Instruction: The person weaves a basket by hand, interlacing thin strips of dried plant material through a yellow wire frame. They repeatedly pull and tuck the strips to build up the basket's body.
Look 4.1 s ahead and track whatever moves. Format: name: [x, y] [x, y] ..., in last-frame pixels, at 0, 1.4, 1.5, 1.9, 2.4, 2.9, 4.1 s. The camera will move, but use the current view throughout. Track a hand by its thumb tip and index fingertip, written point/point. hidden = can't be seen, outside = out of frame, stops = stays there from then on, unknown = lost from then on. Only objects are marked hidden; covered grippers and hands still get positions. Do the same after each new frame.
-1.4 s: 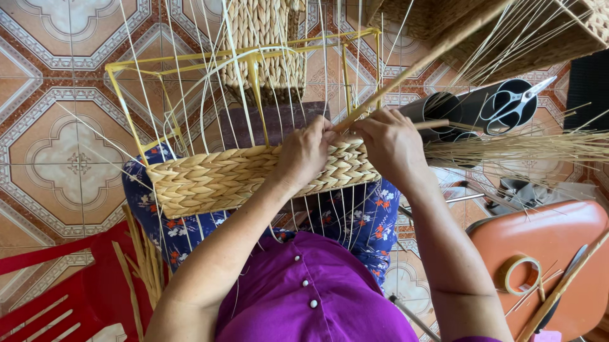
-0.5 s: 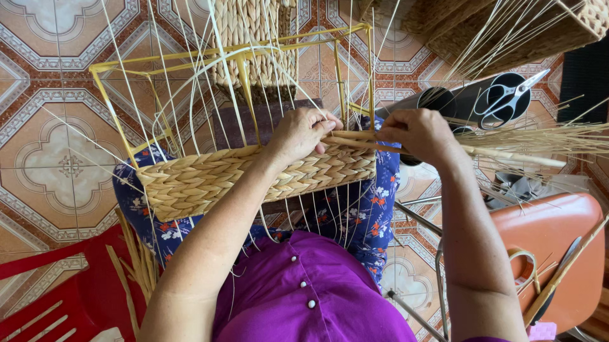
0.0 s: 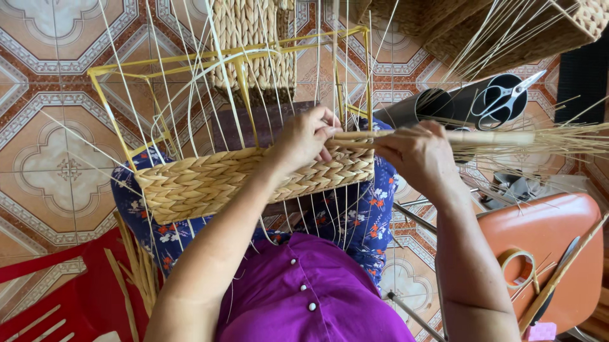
long pale dried plant strip: [447, 138] [416, 160] [416, 161] [458, 93] [427, 59] [478, 159] hidden
short tan dried plant strip: [354, 144] [369, 129] [375, 129] [372, 134] [377, 139] [381, 144] [366, 94]
left hand: [337, 125]/[338, 123] [329, 111]/[323, 108] [326, 117]/[322, 113] [354, 126]/[350, 131] [350, 121]/[348, 123] [359, 113]/[362, 116] [361, 123]/[351, 120]
right hand: [373, 151]/[377, 143] [389, 132]/[400, 125] [398, 127]/[403, 125] [388, 126]/[388, 120] [374, 114]/[372, 115] [391, 133]/[396, 131] [373, 112]/[374, 115]

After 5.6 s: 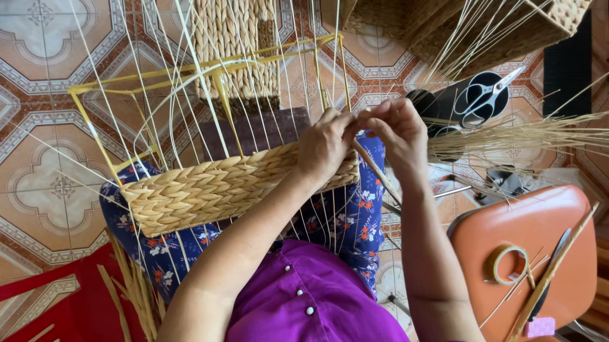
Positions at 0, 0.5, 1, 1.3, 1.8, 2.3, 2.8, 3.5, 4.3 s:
long pale dried plant strip: [375, 169] [454, 113] hidden hidden hidden hidden [330, 144] [290, 211] [311, 174]
short tan dried plant strip: hidden hidden hidden hidden [372, 107] [358, 116] hidden hidden hidden
left hand: [356, 122]/[351, 120] [351, 115]/[351, 118] [335, 112]/[337, 106] [334, 111]/[332, 107] [352, 124]/[340, 118] [345, 136]/[335, 127] [327, 151]/[325, 139] [326, 135]/[325, 140] [328, 131]/[318, 119]
right hand: [373, 119]/[379, 112] [365, 119]/[362, 116] [357, 118]/[356, 108] [360, 134]/[360, 108] [355, 131]/[360, 112] [360, 126]/[364, 117] [357, 128]/[354, 117] [345, 121]/[344, 114] [346, 125]/[348, 115]

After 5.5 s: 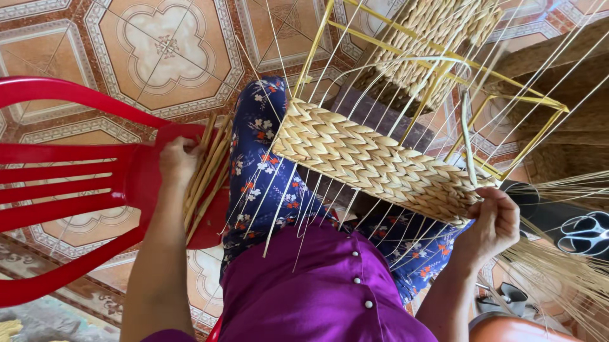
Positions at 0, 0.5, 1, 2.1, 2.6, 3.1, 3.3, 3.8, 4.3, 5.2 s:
partly woven basket on yellow wire frame: [390, 147] [376, 140] [363, 137] [342, 127] [352, 129] stops
long pale dried plant strip: [467, 143] [467, 143] [467, 143] [467, 143] [467, 143] [460, 166] [435, 154] [467, 152] stops
long tan dried plant strip: [203, 147] [172, 126] [478, 171] [408, 121] [533, 225] outside outside outside outside outside
left hand: [204, 146]/[191, 145] [166, 126]/[162, 120] [250, 63]/[267, 49] [498, 201]/[509, 189] [473, 165]/[494, 155] [414, 137]/[432, 128] [370, 111]/[381, 105] [309, 90]/[317, 81] [210, 75]/[211, 67] unknown
right hand: [491, 198]/[490, 195] [514, 216]/[512, 212] [484, 195]/[485, 181] [494, 206]/[495, 196] [549, 293]/[547, 289] outside outside outside [573, 286]/[565, 275] [517, 193]/[519, 184]

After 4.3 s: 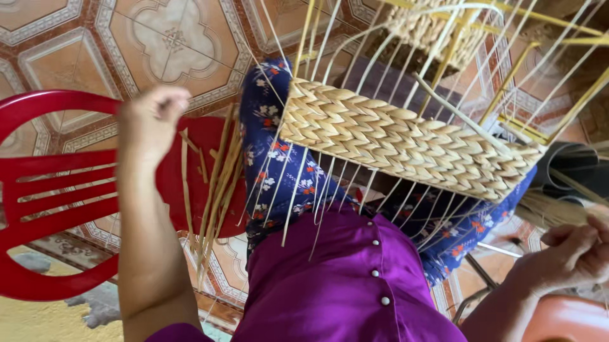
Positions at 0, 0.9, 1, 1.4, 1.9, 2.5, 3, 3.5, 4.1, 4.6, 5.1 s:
partly woven basket on yellow wire frame: [414, 122] [414, 122] [414, 122] [438, 125] [432, 118] [425, 120] [423, 121] [415, 121] [418, 121] [410, 120] [415, 122]
long pale dried plant strip: [462, 116] [462, 116] [462, 116] [462, 116] [496, 151] hidden hidden [471, 66] [485, 121] hidden hidden
long tan dried plant strip: hidden hidden hidden [335, 132] [309, 128] [311, 127] [301, 136] [281, 162] [285, 193] [284, 190] [337, 72]
right hand: [596, 231]/[585, 221] [517, 148]/[516, 139] [498, 151]/[498, 134] [506, 145]/[508, 129] [500, 142]/[508, 141] [507, 131]/[513, 131] [522, 118]/[517, 117] [485, 127]/[493, 122] [476, 127]/[474, 121] [480, 124]/[489, 121] [467, 130]/[469, 123]

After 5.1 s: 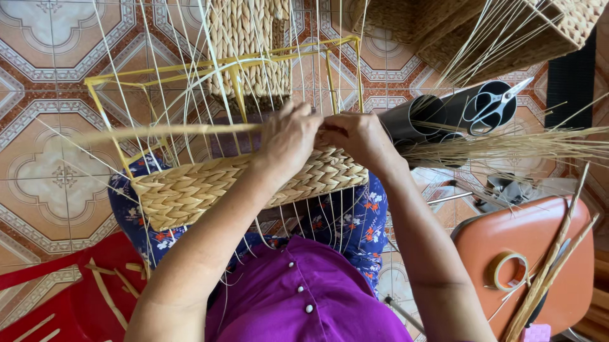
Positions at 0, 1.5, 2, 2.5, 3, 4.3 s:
long tan dried plant strip: [186, 130] [150, 186] [133, 186] [157, 228] [114, 120] [131, 218]
left hand: [314, 124]/[313, 122] [296, 131]/[291, 130] [322, 119]/[315, 125] [290, 148]/[284, 137] [291, 125]/[282, 121] [273, 147]/[283, 135]
right hand: [327, 134]/[326, 127] [316, 136]/[313, 127] [322, 128]/[322, 124] [315, 124]/[316, 119] [299, 137]/[300, 130] [307, 122]/[304, 120]

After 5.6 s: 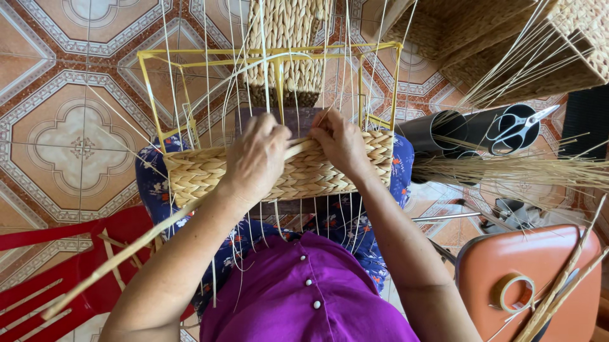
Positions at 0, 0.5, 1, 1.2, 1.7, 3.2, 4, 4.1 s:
long tan dried plant strip: [167, 223] [132, 133] [174, 135] [285, 65] [133, 86] [204, 195] [193, 209] [193, 209]
left hand: [286, 148]/[283, 136] [291, 131]/[280, 127] [297, 128]/[288, 137] [297, 118]/[297, 125] [280, 140]/[276, 119] [265, 125]/[271, 120] [223, 152]/[226, 143] [132, 181]/[135, 169]
right hand: [314, 129]/[318, 122] [298, 140]/[301, 133] [307, 127]/[309, 122] [311, 127]/[311, 124] [303, 138]/[300, 132] [291, 138]/[291, 133] [315, 136]/[309, 118] [332, 152]/[325, 143]

